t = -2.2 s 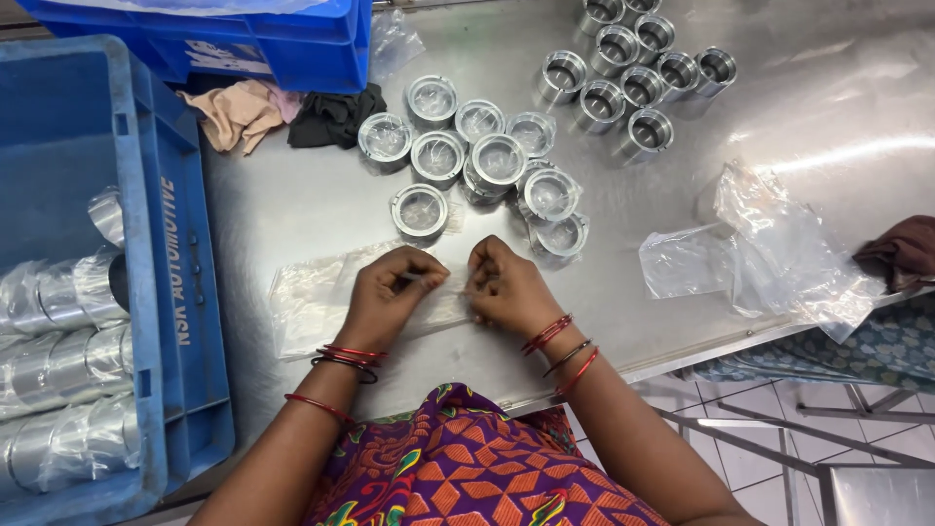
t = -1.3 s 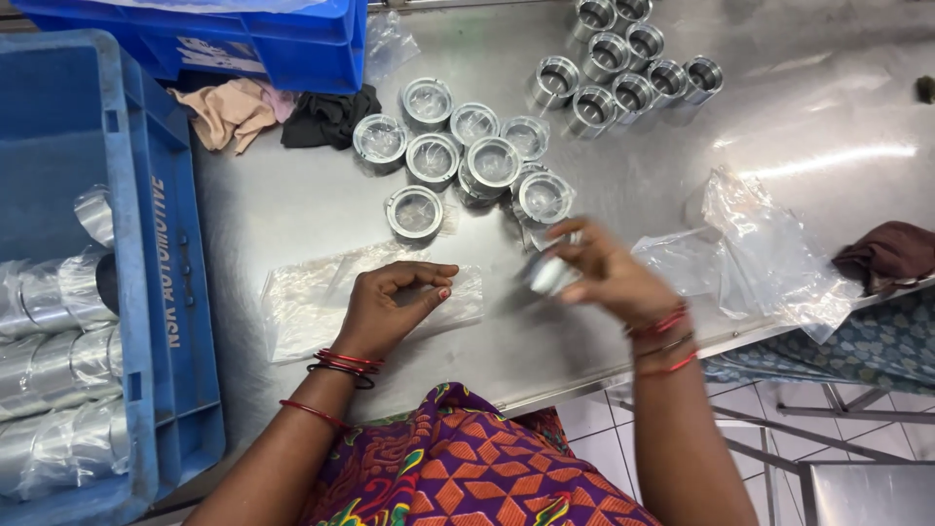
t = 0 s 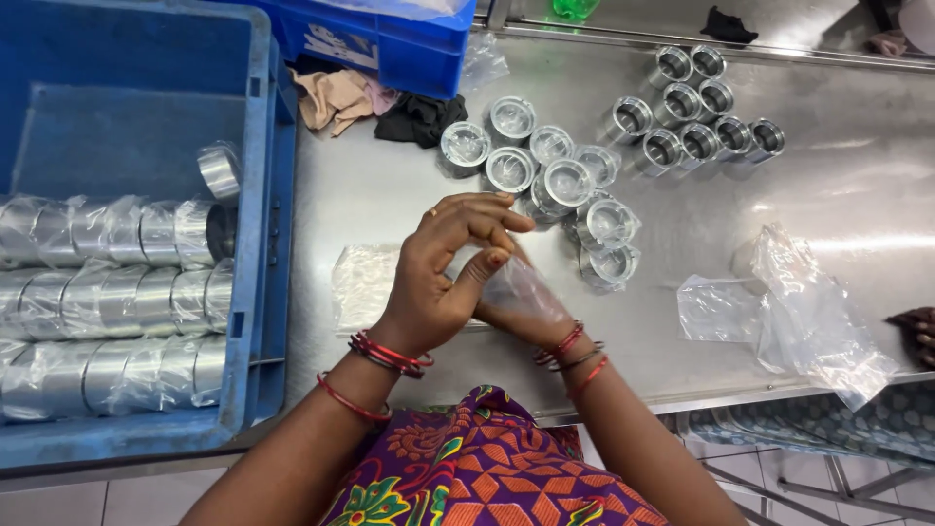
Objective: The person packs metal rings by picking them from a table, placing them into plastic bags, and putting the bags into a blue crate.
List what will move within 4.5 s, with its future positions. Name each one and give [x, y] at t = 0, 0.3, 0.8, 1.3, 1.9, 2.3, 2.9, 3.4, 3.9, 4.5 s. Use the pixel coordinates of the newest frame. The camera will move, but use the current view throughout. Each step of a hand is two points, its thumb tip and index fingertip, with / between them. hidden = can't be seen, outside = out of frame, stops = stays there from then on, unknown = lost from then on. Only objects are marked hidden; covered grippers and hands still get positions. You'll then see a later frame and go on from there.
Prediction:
metal ring: [488, 278] [491, 273] [495, 213] [513, 168] stops
metal ring: [660, 148] [660, 148] [660, 148] [660, 148] [660, 148] [660, 148] [661, 226] [501, 298] [506, 284] [495, 273]
clear plastic bag: [511, 285] [498, 285] [491, 221] hidden hidden hidden hidden hidden hidden hidden
left hand: [508, 250]/[500, 248] [485, 321]/[475, 316] [467, 295]/[467, 265] [512, 315]/[515, 307] [492, 275]/[493, 271] [473, 275]/[476, 274] [497, 292]/[497, 288] [499, 285]/[502, 281] [501, 308]/[496, 305] [476, 307]/[470, 301]
right hand: [456, 293]/[466, 227] [490, 279]/[486, 265] [497, 230]/[506, 204] [600, 235]/[574, 201] [510, 282]/[504, 285] [541, 298]/[539, 293] [632, 246]/[656, 209] [531, 305]/[537, 283] [486, 304]/[489, 265] [502, 277]/[503, 253]

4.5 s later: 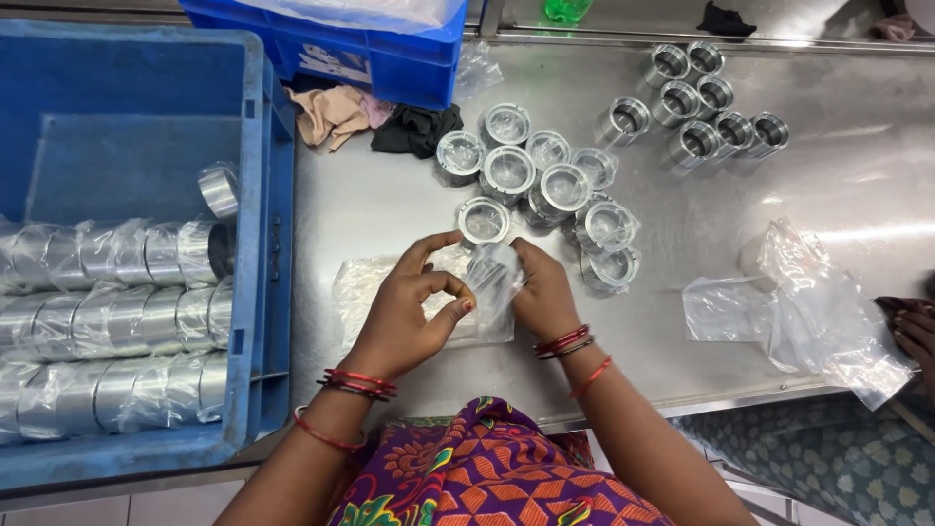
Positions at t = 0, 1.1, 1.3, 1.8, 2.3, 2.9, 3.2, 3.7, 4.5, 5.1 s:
metal ring: [492, 272] [483, 217] stops
metal ring: [628, 118] [628, 118] [628, 118] [628, 118] [628, 118] [646, 185] [636, 311] [542, 314] [527, 297] [533, 245]
clear plastic bag: [489, 285] [480, 219] hidden hidden hidden hidden hidden hidden hidden hidden
clear plastic bag: hidden [484, 303] [484, 303] [472, 328] [512, 323] [493, 309] [507, 312] [540, 310] [514, 309] [506, 253]
left hand: [472, 306]/[466, 301] [500, 300]/[493, 294] [490, 285]/[486, 280] [477, 318]/[476, 310] [506, 328]/[510, 323] [497, 306]/[496, 307] [508, 316]/[507, 308] [526, 285]/[523, 285] [499, 343]/[496, 327] [417, 273]/[416, 270]
right hand: [502, 276]/[501, 252] [629, 246]/[591, 214] [584, 286]/[565, 270] [479, 321]/[496, 332] [660, 219]/[660, 216] [631, 208]/[639, 163] [642, 345]/[624, 279] [528, 355]/[524, 278] [525, 308]/[538, 294] [592, 322]/[569, 305]

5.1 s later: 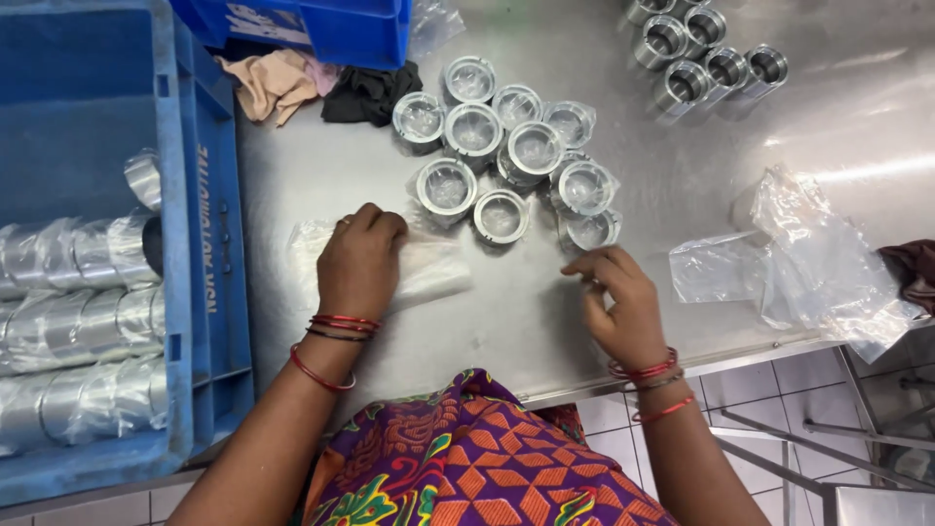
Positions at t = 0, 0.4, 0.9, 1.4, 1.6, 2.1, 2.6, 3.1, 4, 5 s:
metal ring: [684, 83] [684, 83] [708, 99] [672, 198] [594, 295] [515, 304] [505, 292] [533, 181] [524, 203] [524, 203]
clear plastic bag: [427, 272] [483, 284] [470, 280] [482, 284] [495, 297] [532, 293] [510, 308] [530, 181] [527, 190] hidden
clear plastic bag: hidden hidden hidden hidden hidden hidden hidden [457, 284] [463, 296] [479, 314]
left hand: [407, 241]/[405, 237] [478, 283]/[484, 280] [470, 265]/[466, 263] [489, 290]/[485, 283] [503, 302]/[498, 294] [509, 280]/[506, 272] [488, 329]/[491, 318] [433, 273]/[441, 255] [467, 260]/[458, 261] [478, 288]/[473, 284]
right hand: [594, 288]/[570, 271] [589, 309]/[566, 297] [708, 115]/[725, 84] [649, 229]/[672, 184] [606, 326]/[582, 262] [508, 335]/[497, 256] [522, 302]/[511, 292] [556, 203]/[550, 171] [494, 303]/[495, 322] [490, 304]/[498, 314]

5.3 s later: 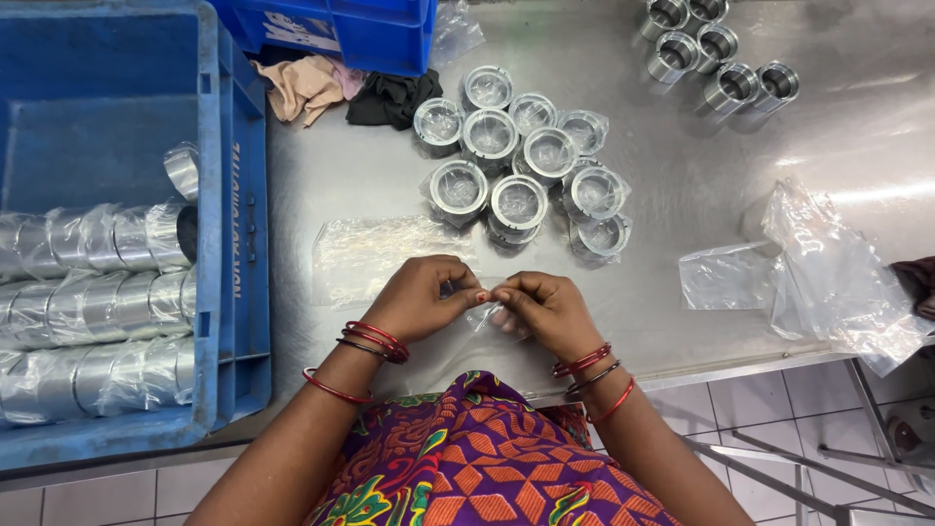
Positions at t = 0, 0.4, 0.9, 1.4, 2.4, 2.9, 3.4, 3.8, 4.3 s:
metal ring: [733, 85] [733, 85] [733, 85] [733, 85] [733, 85] [733, 85] [733, 85] [726, 98] [673, 211]
clear plastic bag: [492, 316] [485, 310] [498, 337] [491, 342] [477, 337] [465, 298] [477, 306] [482, 332] [496, 293]
left hand: [486, 301]/[471, 295] [486, 306]/[480, 305] [489, 297]/[491, 296] [487, 312]/[486, 308] [464, 329]/[456, 320] [463, 308]/[448, 272] [485, 316]/[486, 308] [502, 328]/[494, 314] [502, 305]/[498, 299]
right hand: [503, 292]/[492, 298] [502, 309]/[492, 289] [509, 318]/[508, 307] [519, 322]/[512, 326] [521, 338]/[530, 340] [502, 338]/[504, 353] [551, 300]/[558, 305] [705, 124]/[761, 82] [660, 235]/[678, 195]

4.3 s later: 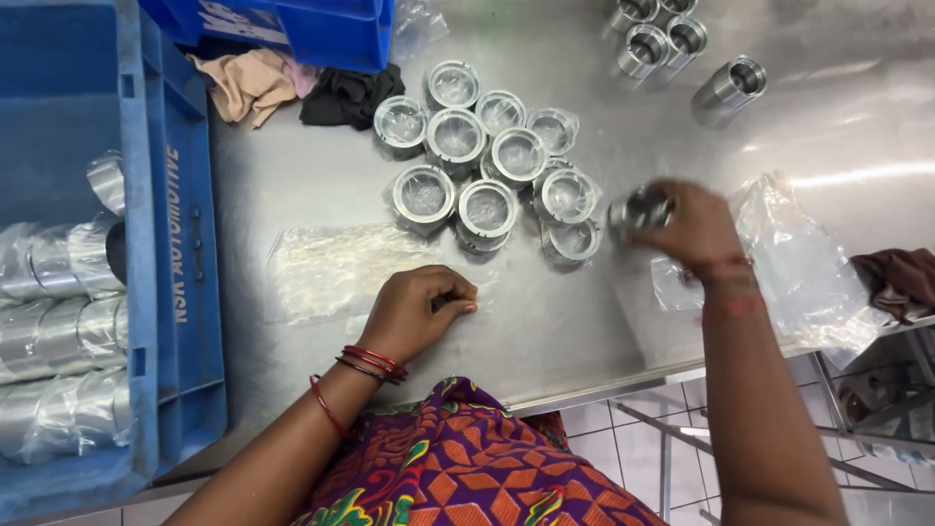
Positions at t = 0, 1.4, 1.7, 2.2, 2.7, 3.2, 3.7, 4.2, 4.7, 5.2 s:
metal ring: [640, 213] [460, 294] [423, 311] [383, 309] [365, 298] [395, 281] [370, 299] [444, 301] [435, 293] [442, 274]
clear plastic bag: [465, 297] [394, 319] [388, 322] [368, 321] [371, 303] [394, 289] [378, 290] [426, 309] [417, 280] [441, 274]
left hand: [471, 309]/[467, 302] [391, 316]/[390, 306] [385, 315]/[385, 309] [354, 311]/[351, 308] [353, 306]/[352, 301] [365, 274]/[368, 275] [357, 268]/[365, 266] [372, 252]/[376, 248] [371, 228]/[378, 229] [383, 270]/[383, 270]
right hand: [627, 237]/[645, 196] [489, 314]/[481, 288] [453, 323]/[444, 298] [393, 330]/[381, 286] [372, 324]/[366, 265] [403, 310]/[400, 285] [415, 335]/[422, 235] [414, 351]/[438, 237] [409, 333]/[436, 224] [411, 274]/[409, 249]

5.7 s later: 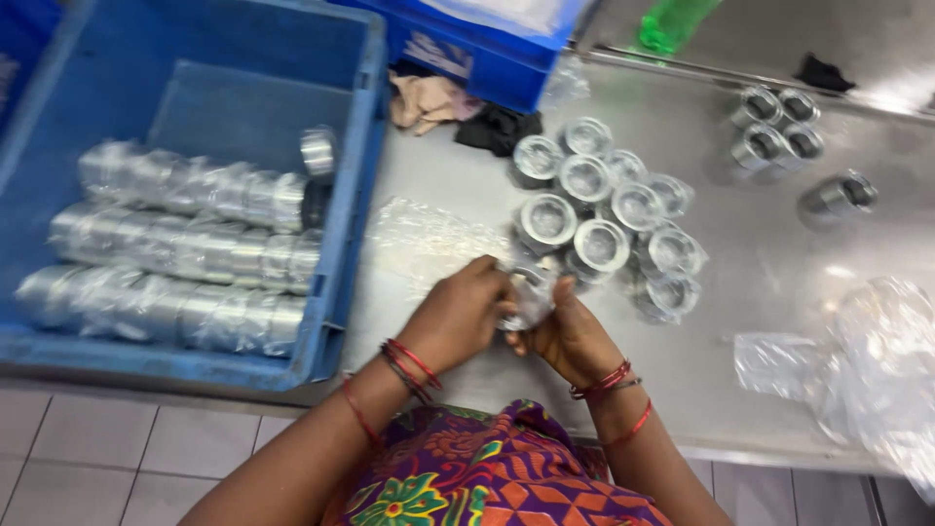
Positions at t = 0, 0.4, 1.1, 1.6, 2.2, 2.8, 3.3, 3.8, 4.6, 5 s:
metal ring: [546, 219] [546, 219] [546, 219] [526, 212] [523, 169] [212, 62] hidden hidden hidden hidden
metal ring: [570, 261] [570, 261] [570, 261] [570, 261] hidden hidden hidden hidden hidden [593, 258]
metal ring: [600, 245] [600, 245] [600, 245] [600, 245] [600, 245] [600, 245] [600, 245] [600, 245] [622, 214] [593, 245]
metal ring: [523, 297] [574, 314] [663, 254] [611, 194] [630, 183] [276, 66] hidden hidden hidden hidden
clear plastic bag: [526, 297] [574, 314] [660, 253] [611, 194] [630, 183] hidden hidden hidden hidden hidden
bagged metal ring: [317, 150] [312, 174] [307, 198] [301, 189] stops
stack of bagged metal rings: [636, 207] [636, 207] [636, 207] [601, 200] [605, 177] [248, 66] [263, 99] hidden hidden hidden
stack of bagged metal rings: [672, 251] [672, 251] hidden hidden hidden hidden hidden hidden [660, 230] [703, 228]
left hand: [503, 306]/[503, 299] [316, 165]/[343, 135] [303, 229]/[319, 174] [505, 245]/[520, 190] [548, 195]/[535, 142] outside/[228, 35] [291, 46]/[289, 48] [213, 112]/[207, 104] [594, 275]/[614, 231] [577, 275]/[600, 230]
right hand: [561, 282]/[513, 281] [569, 323]/[578, 303] [649, 257]/[668, 238] [612, 228]/[595, 165] [584, 224]/[613, 155] [285, 31]/[284, 27] outside/[279, 43] [361, 196]/[354, 154] [630, 239]/[670, 209] [676, 258]/[694, 207]

